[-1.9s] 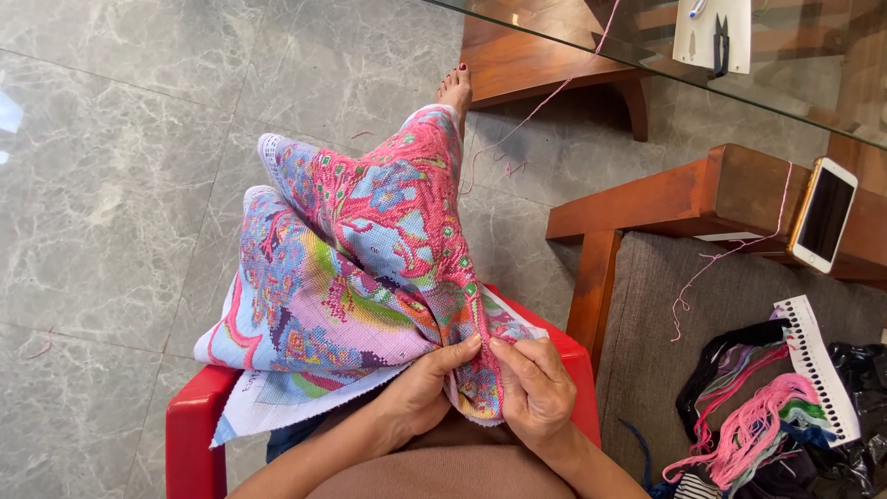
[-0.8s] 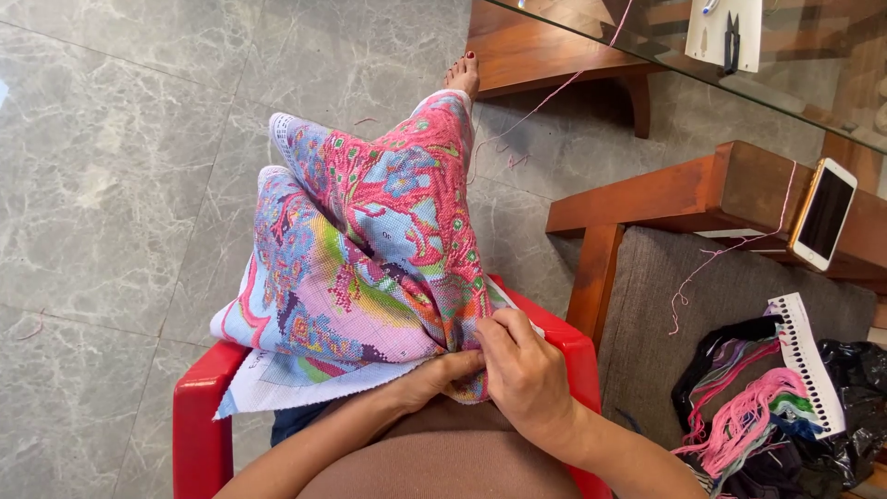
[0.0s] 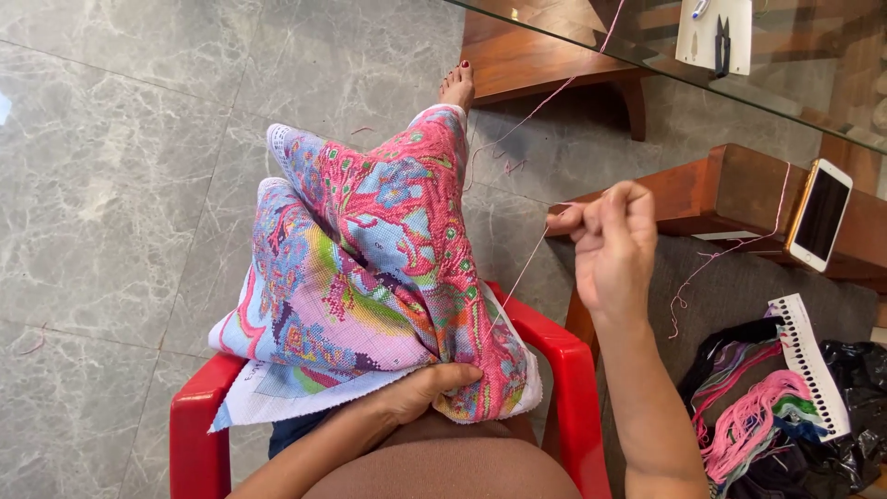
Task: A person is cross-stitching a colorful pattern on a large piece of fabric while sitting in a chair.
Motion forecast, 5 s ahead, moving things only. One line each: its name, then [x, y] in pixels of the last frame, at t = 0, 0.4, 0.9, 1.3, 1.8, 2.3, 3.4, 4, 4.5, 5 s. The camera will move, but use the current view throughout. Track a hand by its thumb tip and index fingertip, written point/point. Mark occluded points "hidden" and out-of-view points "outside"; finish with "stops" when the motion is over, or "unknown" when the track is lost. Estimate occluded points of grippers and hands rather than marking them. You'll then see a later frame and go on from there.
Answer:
needle with pink thread: [571, 205] [489, 340] [482, 343] [481, 342] [482, 341] [479, 341] [487, 331] [479, 346] [489, 493] [512, 401]
left hand: [480, 366]/[492, 344] [474, 343]/[491, 321] [471, 345]/[487, 323] [477, 342]/[500, 331] [481, 341]/[489, 329] [474, 347]/[486, 328] [478, 353]/[481, 324] [480, 368]/[491, 336] [474, 364]/[492, 350] [485, 349]/[499, 332]
right hand: [609, 198]/[606, 203] [507, 351]/[493, 340] [499, 340]/[488, 339] [506, 338]/[492, 343] [500, 336]/[498, 356] [487, 335]/[490, 341] [494, 328]/[493, 331] [488, 347]/[477, 345] outside [529, 411]/[519, 413]

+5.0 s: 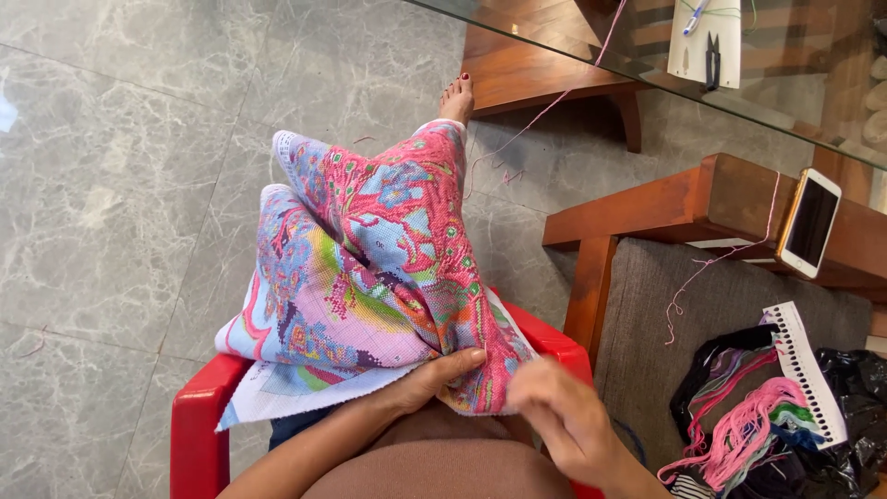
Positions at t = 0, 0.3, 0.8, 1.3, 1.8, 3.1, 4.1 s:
needle with pink thread: [510, 399] [511, 331] [512, 329] [509, 329] [508, 323] [485, 332] [479, 338]
left hand: [484, 349]/[497, 334] [500, 330]/[513, 318] [500, 335]/[510, 324] [498, 334]/[511, 330] [493, 316]/[508, 319] [472, 347]/[489, 326] [466, 336]/[484, 327]
right hand: [526, 408]/[516, 410] [519, 338]/[517, 327] [520, 336]/[515, 327] [521, 334]/[513, 325] [517, 329]/[513, 321] [490, 344]/[485, 323] [485, 342]/[494, 345]

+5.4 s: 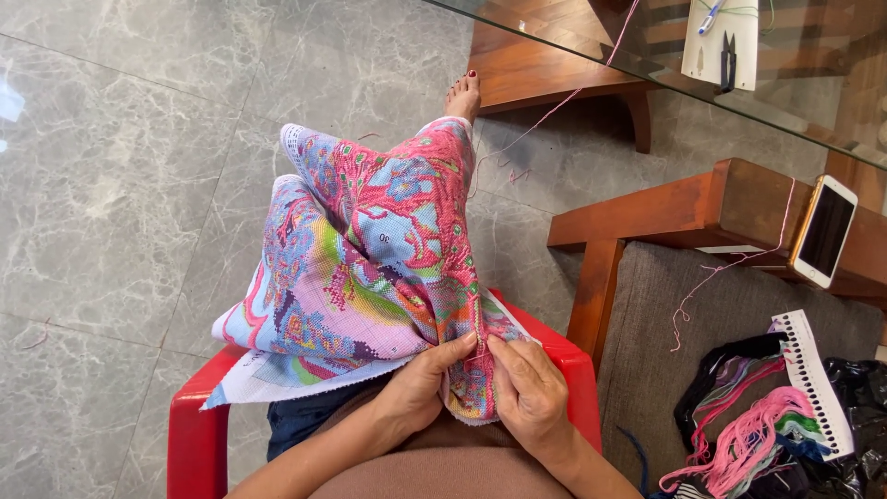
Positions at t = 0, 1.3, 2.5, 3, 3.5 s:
needle with pink thread: [485, 341] [480, 345] [502, 218] [491, 319] [463, 353]
left hand: [474, 338]/[492, 335] [470, 340]/[482, 332] [455, 381]/[475, 364] [451, 361]/[472, 344] [450, 360]/[474, 341]
right hand: [497, 353]/[493, 337] [488, 355]/[487, 341] [515, 200]/[514, 200] [502, 324]/[490, 323] [479, 354]/[464, 347]

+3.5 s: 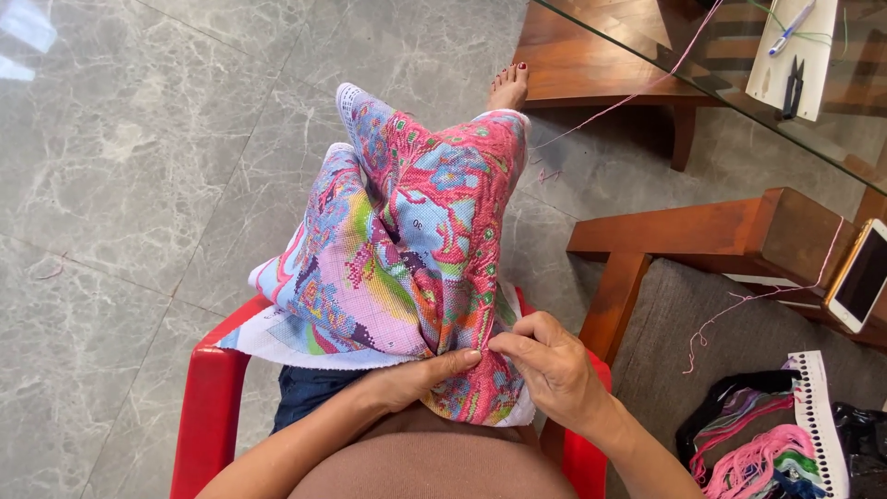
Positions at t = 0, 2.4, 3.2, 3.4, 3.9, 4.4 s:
needle with pink thread: [489, 345] [487, 340] [496, 336] [491, 341] [486, 351] outside
left hand: [475, 351]/[497, 334] [477, 349]/[498, 337] [481, 349]/[490, 321] [485, 360]/[501, 342] [485, 373]/[505, 369] [488, 367]/[504, 359]
right hand: [505, 349]/[492, 340] [495, 338]/[490, 347] [503, 334]/[498, 334] [500, 342]/[496, 337] [492, 362]/[482, 356] outside

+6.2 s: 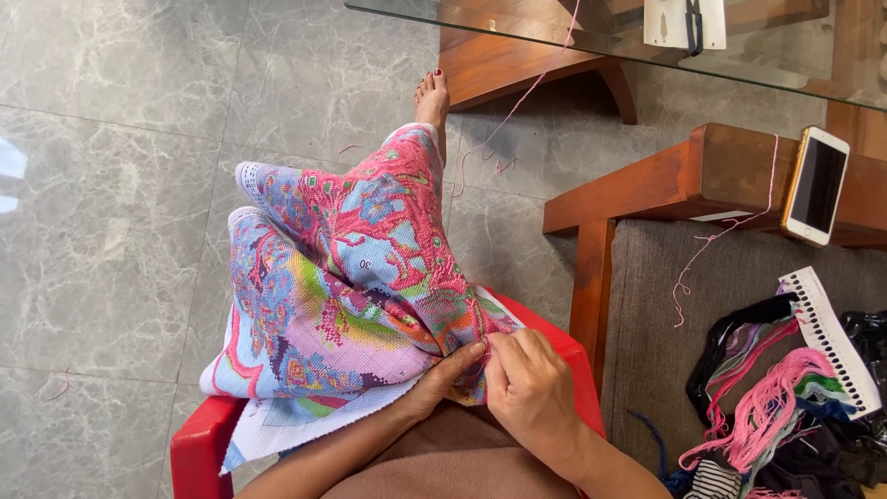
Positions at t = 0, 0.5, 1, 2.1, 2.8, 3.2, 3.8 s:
needle with pink thread: [486, 340] [487, 333] [477, 343] [459, 349] [448, 325] [503, 228] [435, 360]
left hand: [479, 343]/[492, 328] [476, 328]/[491, 330] [472, 336]/[483, 335] [457, 342]/[467, 336] [449, 384]/[473, 366] [436, 385]/[459, 370] [430, 369]/[456, 358]
right hand: [503, 345]/[492, 343] [498, 337]/[492, 330] [486, 349]/[483, 342] [466, 355]/[469, 350] [460, 291]/[462, 301] [532, 213]/[528, 215] [454, 355]/[435, 354]

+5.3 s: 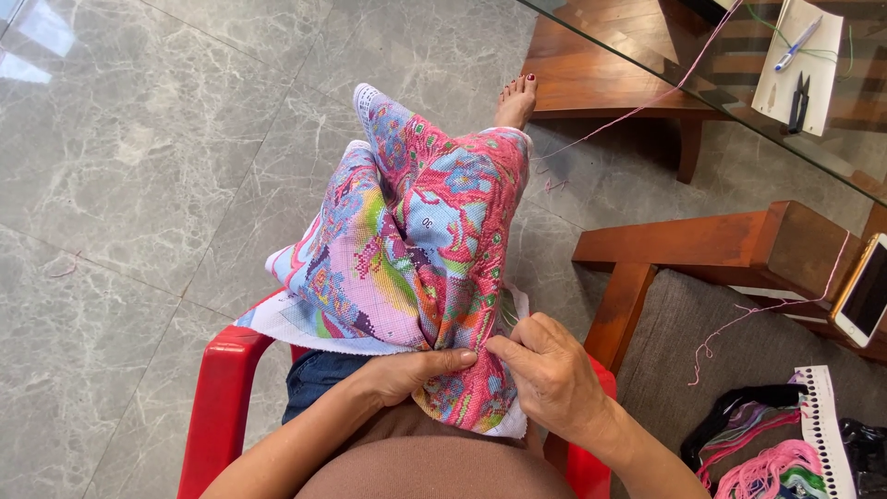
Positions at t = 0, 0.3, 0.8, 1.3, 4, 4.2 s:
needle with pink thread: [486, 344] [485, 344] [486, 343] [484, 339] [520, 488] [478, 472]
left hand: [473, 355]/[493, 349] [473, 355]/[493, 348] [476, 355]/[495, 347] [477, 344]/[499, 343] [485, 364]/[504, 356] [491, 360]/[507, 356]
right hand: [506, 342]/[490, 342] [506, 342]/[490, 342] [508, 343]/[493, 340] [499, 336]/[488, 341] outside outside

